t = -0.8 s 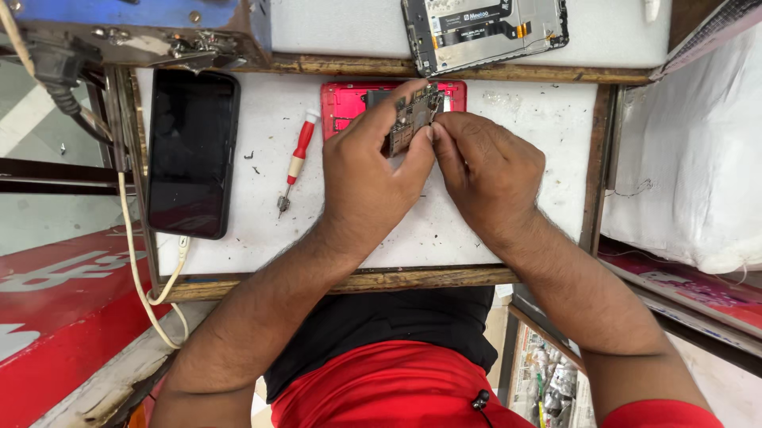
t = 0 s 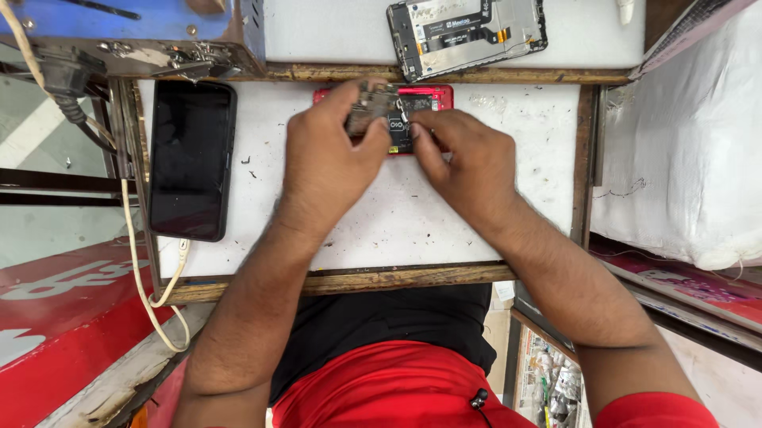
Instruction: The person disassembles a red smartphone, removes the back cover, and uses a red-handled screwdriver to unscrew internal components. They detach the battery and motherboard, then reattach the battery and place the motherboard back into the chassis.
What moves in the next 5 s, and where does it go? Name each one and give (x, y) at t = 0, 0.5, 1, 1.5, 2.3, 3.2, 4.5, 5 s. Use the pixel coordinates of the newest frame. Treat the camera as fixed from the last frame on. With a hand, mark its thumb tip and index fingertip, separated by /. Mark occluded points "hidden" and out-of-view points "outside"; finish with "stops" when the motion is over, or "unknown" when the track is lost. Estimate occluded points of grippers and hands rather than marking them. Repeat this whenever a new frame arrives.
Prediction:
phone motherboard: (375, 108) (394, 120) (403, 119) (412, 120) (430, 131) (428, 161) (432, 154) (434, 136)
left hand: (384, 123)/(379, 97) (389, 132)/(393, 81) (287, 164)/(272, 128) (401, 160)/(402, 76) (421, 157)/(419, 121) (407, 156)/(428, 142) (422, 156)/(437, 138) (407, 141)/(416, 136)
right hand: (417, 130)/(418, 117) (444, 118)/(431, 119) (448, 111)/(434, 117) (446, 105)/(432, 113) (452, 152)/(411, 102) (452, 166)/(401, 150) (455, 146)/(407, 153) (458, 124)/(411, 126)

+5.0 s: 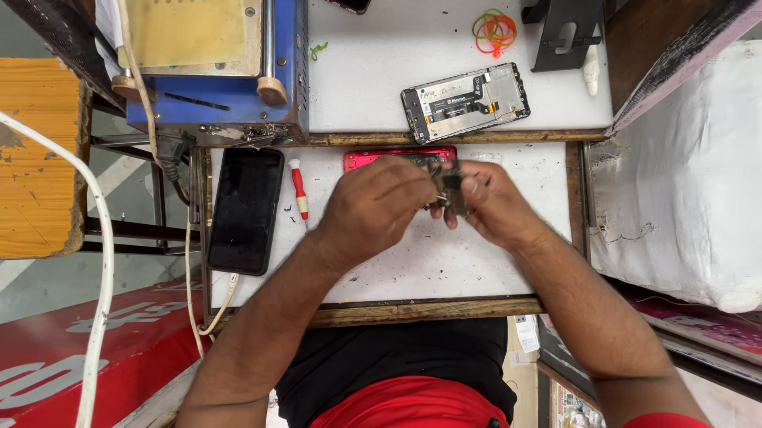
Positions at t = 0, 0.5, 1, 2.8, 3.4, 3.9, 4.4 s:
phone motherboard: (448, 188) (475, 168) (438, 152) (458, 140) (463, 169) (450, 175) (459, 188)
left hand: (425, 192)/(433, 187) (417, 183)/(410, 156) (422, 179)/(421, 138) (398, 162)/(397, 147) unknown
right hand: (467, 178)/(428, 180) (502, 165)/(472, 133) (458, 169)/(462, 138) (466, 157)/(453, 151) (452, 179)/(449, 173) (442, 186)/(447, 175) (439, 191)/(439, 174)

